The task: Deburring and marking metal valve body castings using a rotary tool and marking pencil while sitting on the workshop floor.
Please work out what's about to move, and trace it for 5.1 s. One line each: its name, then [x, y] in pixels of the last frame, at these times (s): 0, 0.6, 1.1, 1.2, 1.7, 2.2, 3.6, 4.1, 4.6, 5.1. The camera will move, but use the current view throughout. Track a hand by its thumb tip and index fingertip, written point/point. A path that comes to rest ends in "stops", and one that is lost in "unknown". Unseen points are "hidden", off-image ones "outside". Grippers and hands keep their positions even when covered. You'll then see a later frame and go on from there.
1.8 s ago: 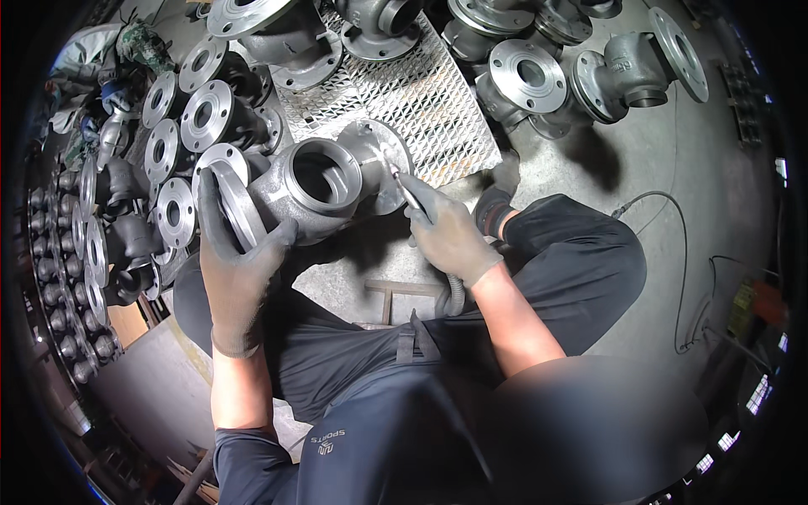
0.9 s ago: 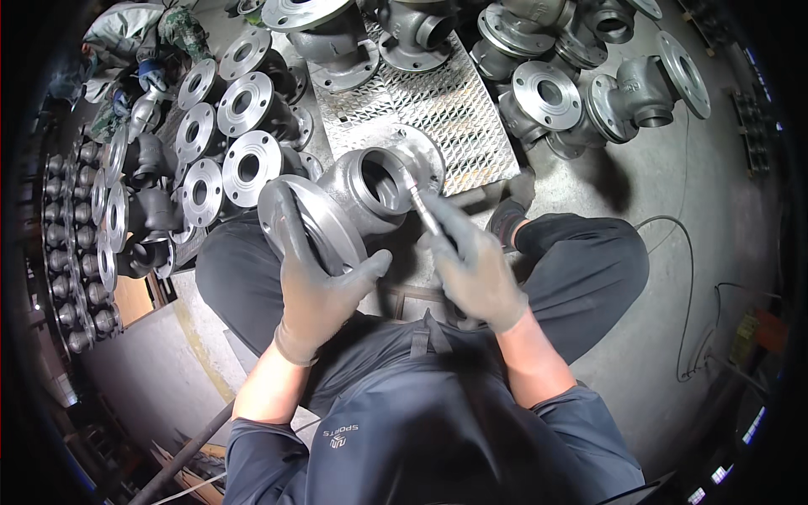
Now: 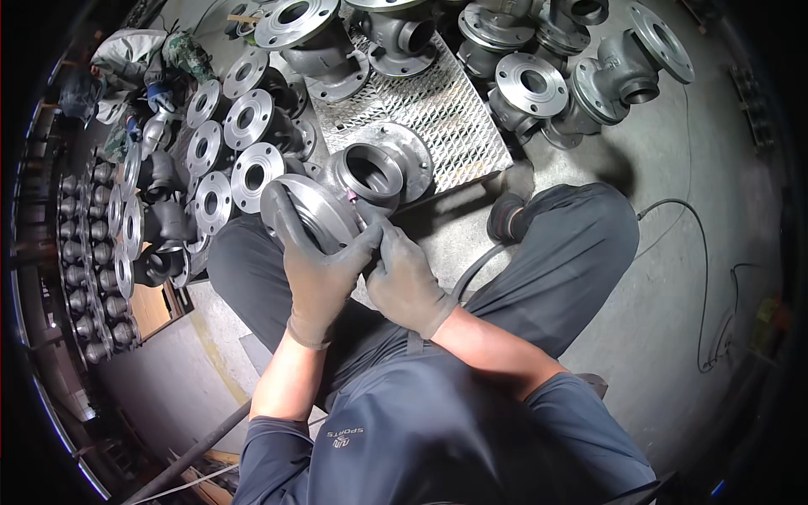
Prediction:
grey flanged valve body casting: [350, 189] [350, 189] [349, 190] [350, 189] [349, 191] [346, 193] [355, 190] [336, 164] [327, 146] [323, 143]
pink-tipped rotary grinder with hose: [367, 220] [362, 222] [363, 222] [364, 221] hidden hidden [365, 219] [304, 336] [238, 285] [430, 184]
left hand: [375, 232]/[278, 187] [375, 233]/[277, 189] [372, 235]/[275, 188] [370, 237]/[273, 188] [366, 245]/[273, 191] [370, 248]/[276, 192] [370, 264]/[279, 191] [328, 213]/[262, 147] [300, 176]/[245, 123] [305, 147]/[256, 123]
right hand: [382, 261]/[365, 204] [376, 257]/[370, 201] [379, 248]/[369, 195] [383, 241]/[368, 194] [366, 244]/[366, 239] [366, 241]/[368, 232] [375, 243]/[364, 197] [381, 394]/[332, 342] [316, 351]/[256, 285] [432, 199]/[424, 176]

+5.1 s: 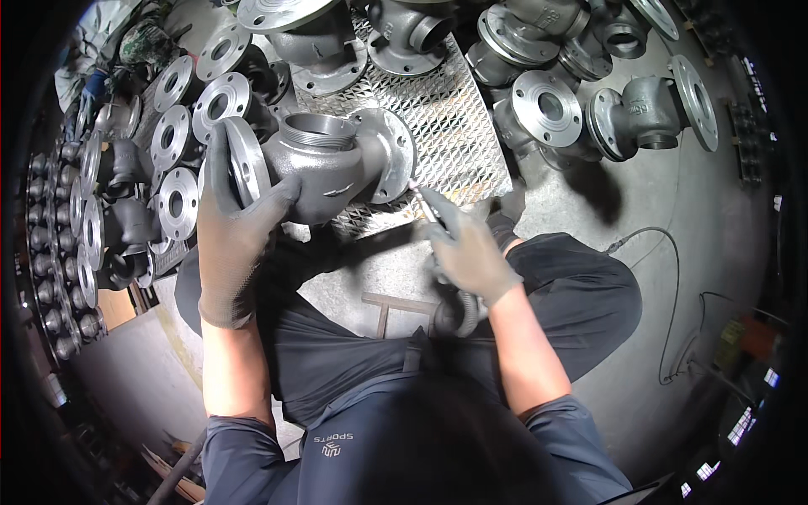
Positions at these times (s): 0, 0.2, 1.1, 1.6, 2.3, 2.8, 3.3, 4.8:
grey flanged valve body casting: [316, 167] [317, 165] [317, 175] [394, 187] [358, 247] [317, 244] [249, 211] [202, 21]
pink-tipped rotary grinder with hose: [429, 212] [406, 197] [424, 186] [493, 186] [425, 189] [394, 178] [271, 120] [452, 184]
left hand: [294, 178]/[231, 129] [299, 176]/[231, 129] [346, 215]/[280, 158] [388, 188]/[359, 171] [305, 219]/[309, 204] [252, 238]/[258, 221] [155, 211]/[186, 202] [160, 15]/[165, 24]
right hand: [431, 232]/[422, 199] [408, 209]/[402, 172] [390, 220]/[403, 210] [458, 209]/[462, 187] [392, 225]/[401, 213] [362, 231]/[362, 199] [251, 179]/[267, 143] [423, 205]/[422, 186]

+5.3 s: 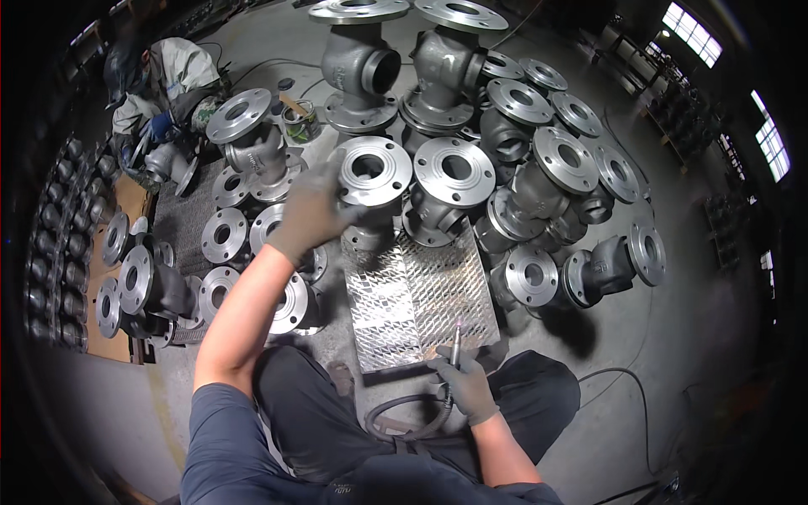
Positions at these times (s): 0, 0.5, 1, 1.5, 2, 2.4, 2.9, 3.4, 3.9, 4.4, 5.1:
grey flanged valve body casting: [371, 192] [365, 214] [406, 319] [412, 326] [446, 332] [466, 341] [418, 326] [377, 326] stops
pink-tipped rotary grinder with hose: [454, 353] [473, 359] [487, 346] [487, 303] [511, 315] [534, 321] [485, 313] [425, 320] [404, 310] [427, 350] [389, 359]
left hand: [363, 212]/[340, 152] [370, 222]/[385, 181] [420, 335]/[441, 298] [433, 351]/[429, 294] [415, 315]/[402, 318] [459, 334]/[446, 324] [381, 304]/[384, 300] [319, 302]/[329, 301] [385, 374]/[335, 292] [373, 385]/[345, 304] [379, 375]/[343, 306]
right hand: [439, 363]/[438, 352] [459, 369]/[454, 355] [476, 356]/[472, 337] [473, 319]/[469, 323] [495, 319]/[492, 308] [519, 329]/[511, 329] [467, 324]/[463, 334] [397, 341]/[416, 327] [392, 331]/[402, 324] [431, 372]/[430, 333] [395, 379]/[390, 336]

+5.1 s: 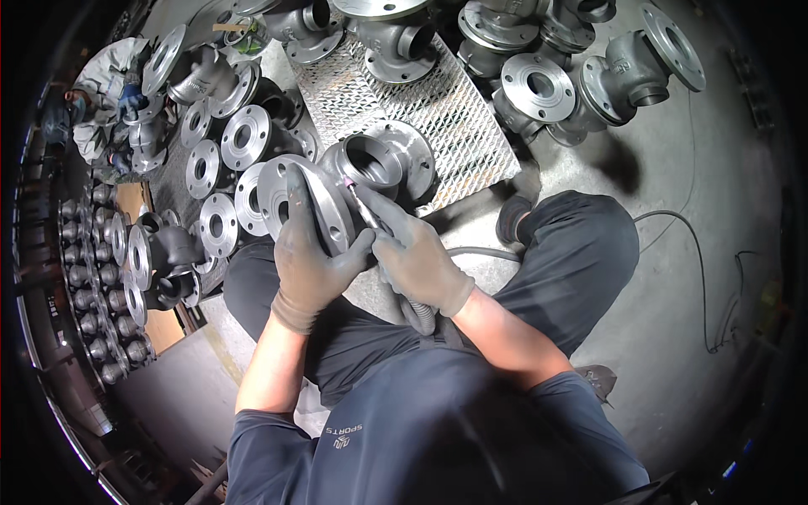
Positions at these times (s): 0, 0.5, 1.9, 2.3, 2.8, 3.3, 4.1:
pink-tipped rotary grinder with hose: [367, 215] [364, 215] [372, 219] [375, 224] [380, 220] [371, 224] [441, 210]
left hand: [364, 239]/[293, 169] [368, 240]/[289, 172] [366, 239]/[289, 173] [361, 243]/[286, 176] [353, 251]/[283, 187] [361, 252]/[284, 185] [325, 252]/[256, 179]
right hand: [380, 238]/[362, 187] [379, 233]/[361, 190] [386, 244]/[367, 193] [389, 245]/[371, 202] [398, 233]/[366, 190] [379, 258]/[375, 215] [454, 234]/[436, 191]

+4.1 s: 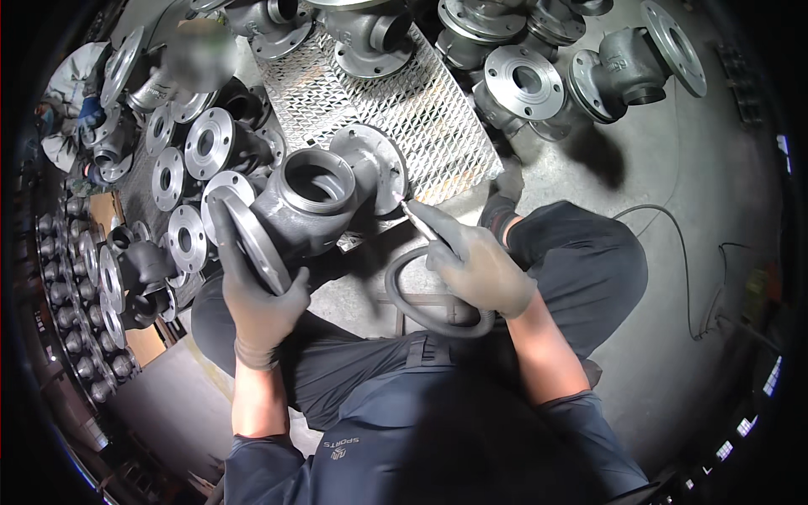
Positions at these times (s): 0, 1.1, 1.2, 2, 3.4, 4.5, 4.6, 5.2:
grey flanged valve body casting: [309, 205] [296, 219] [295, 220] [308, 213] [301, 213] [310, 203] stops
pink-tipped rotary grinder with hose: [422, 225] [375, 200] [375, 201] [438, 170] [424, 142] [394, 206] [397, 210] [391, 214]
left hand: [298, 274]/[216, 201] [279, 283]/[200, 225] [277, 283]/[200, 225] [323, 286]/[226, 202] [286, 252]/[220, 189] [274, 224]/[215, 181] [273, 223]/[214, 178] [263, 227]/[210, 183]
right hand: [436, 251]/[416, 204] [378, 213]/[362, 184] [378, 214]/[361, 184] [431, 189]/[437, 154] [406, 150]/[413, 151] [397, 218]/[392, 180] [400, 217]/[395, 179] [396, 224]/[386, 188]

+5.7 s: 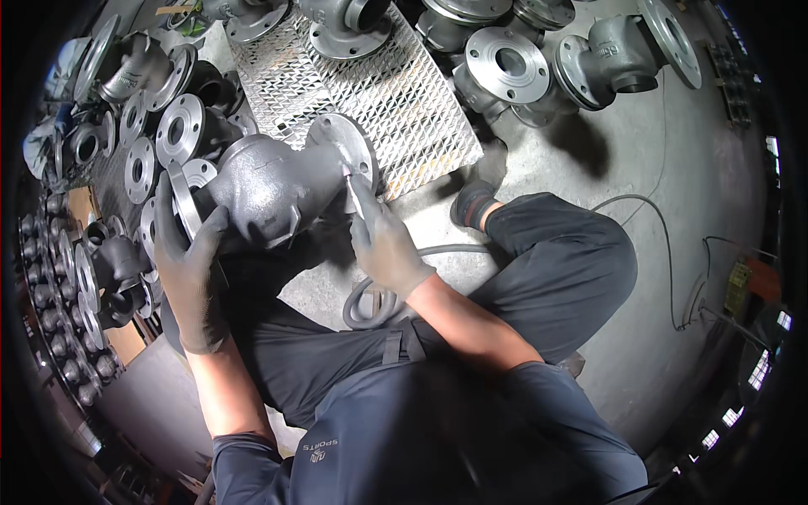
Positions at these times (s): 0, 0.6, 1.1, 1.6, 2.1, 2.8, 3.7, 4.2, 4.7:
pink-tipped rotary grinder with hose: [357, 202] [353, 202] [335, 206] [320, 204] [324, 218] [341, 207] [404, 169] [407, 155] [382, 207]
left hand: [220, 214]/[174, 174] [207, 209]/[173, 176] [209, 207]/[173, 181] [210, 206]/[180, 180] [209, 205]/[173, 181] [213, 201]/[174, 171] [266, 269]/[223, 185] [255, 264]/[207, 178] [226, 229]/[172, 177]
right hand: [357, 221]/[358, 175] [352, 221]/[354, 171] [345, 231]/[330, 185] [335, 221]/[305, 171] [338, 243]/[320, 190] [353, 230]/[339, 177] [409, 179]/[391, 154] [408, 160]/[390, 128] [390, 222]/[377, 178]

